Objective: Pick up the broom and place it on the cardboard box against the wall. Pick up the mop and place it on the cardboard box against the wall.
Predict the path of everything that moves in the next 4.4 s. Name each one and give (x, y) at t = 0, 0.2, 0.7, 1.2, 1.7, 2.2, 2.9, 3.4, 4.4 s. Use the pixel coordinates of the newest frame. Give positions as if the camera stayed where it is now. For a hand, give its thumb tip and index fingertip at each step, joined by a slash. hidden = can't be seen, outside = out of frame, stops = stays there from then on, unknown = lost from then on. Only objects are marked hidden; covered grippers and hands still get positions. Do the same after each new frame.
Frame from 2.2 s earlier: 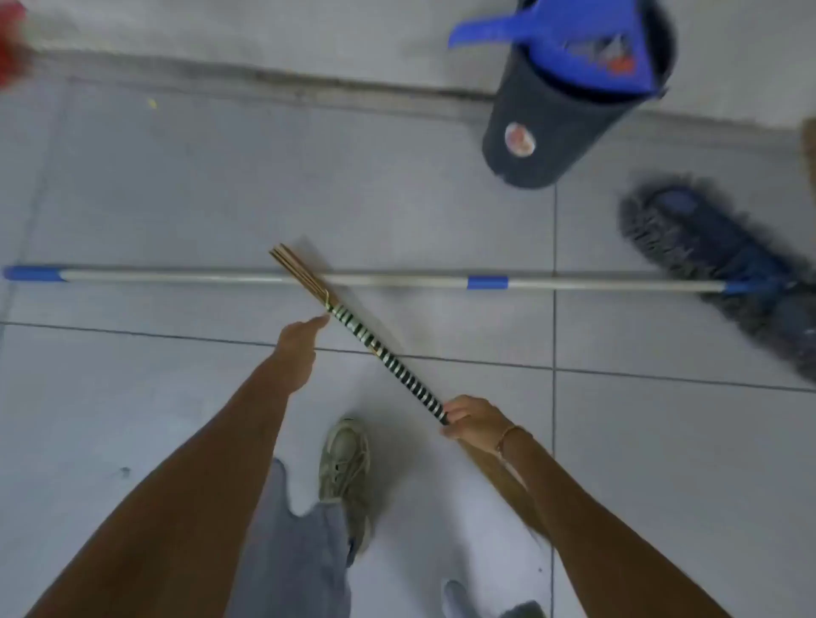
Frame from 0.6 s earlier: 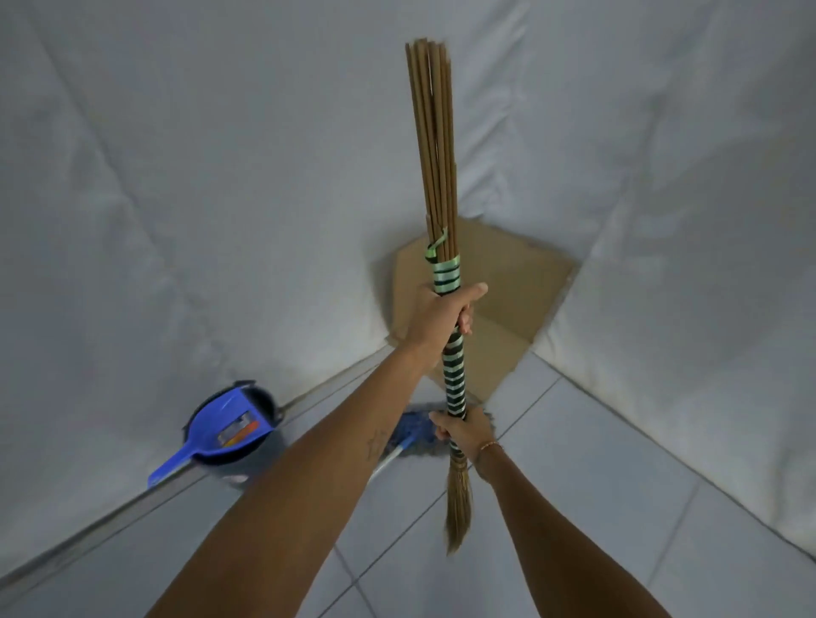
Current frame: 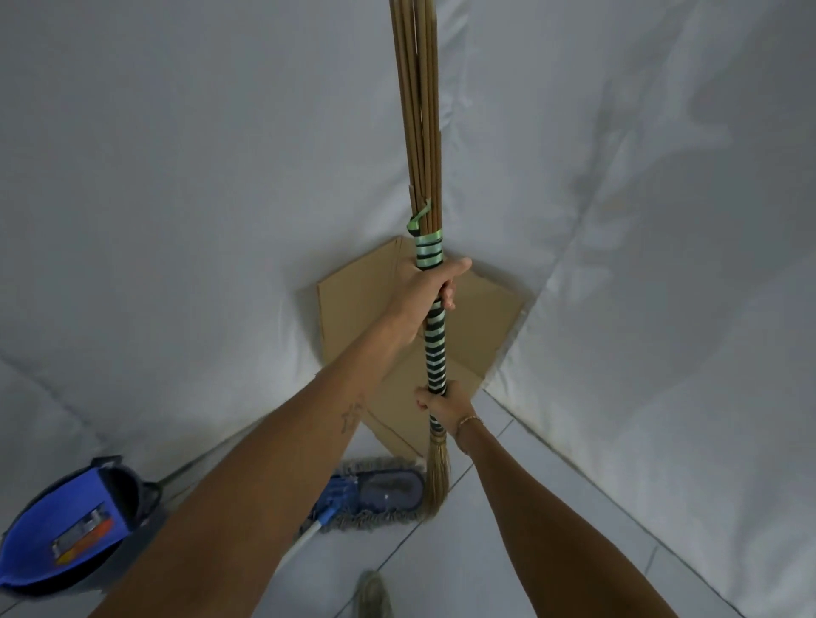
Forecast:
straw broom with striped grip: (435, 342) (442, 314) (428, 285) (399, 300) (391, 310) (390, 297) (388, 282) (401, 299) (401, 299)
left hand: (466, 264)/(446, 288) (477, 212)/(464, 227) (470, 166)/(464, 179) (435, 195)/(433, 204) (415, 223)/(414, 231) (409, 227)/(403, 224) (400, 221)/(393, 227) (356, 294)/(356, 303) outside
right hand: (414, 393)/(421, 405) (428, 330)/(437, 341) (436, 257)/(447, 262) (420, 258)/(427, 258) (404, 270)/(406, 275) (409, 258)/(408, 263) (416, 246)/(409, 245) (401, 321)/(393, 325) outside

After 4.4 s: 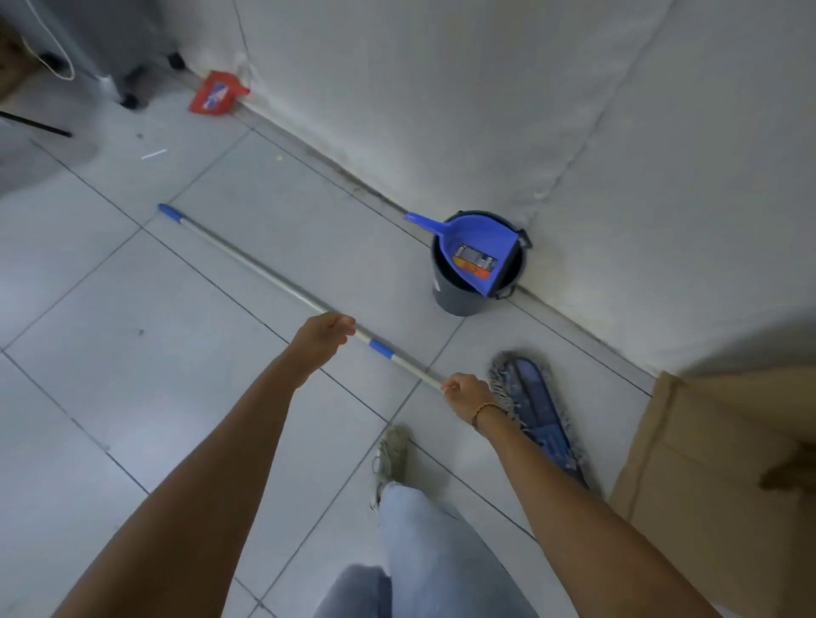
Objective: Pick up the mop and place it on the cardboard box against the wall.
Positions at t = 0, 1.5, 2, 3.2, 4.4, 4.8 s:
blue flat mop with white pole: (381, 348) (369, 294) (419, 243) outside outside outside
left hand: (350, 319)/(355, 325) (297, 191)/(296, 204) outside unknown
right hand: (451, 385)/(443, 392) (362, 301)/(368, 306) (429, 233)/(430, 240) outside outside outside

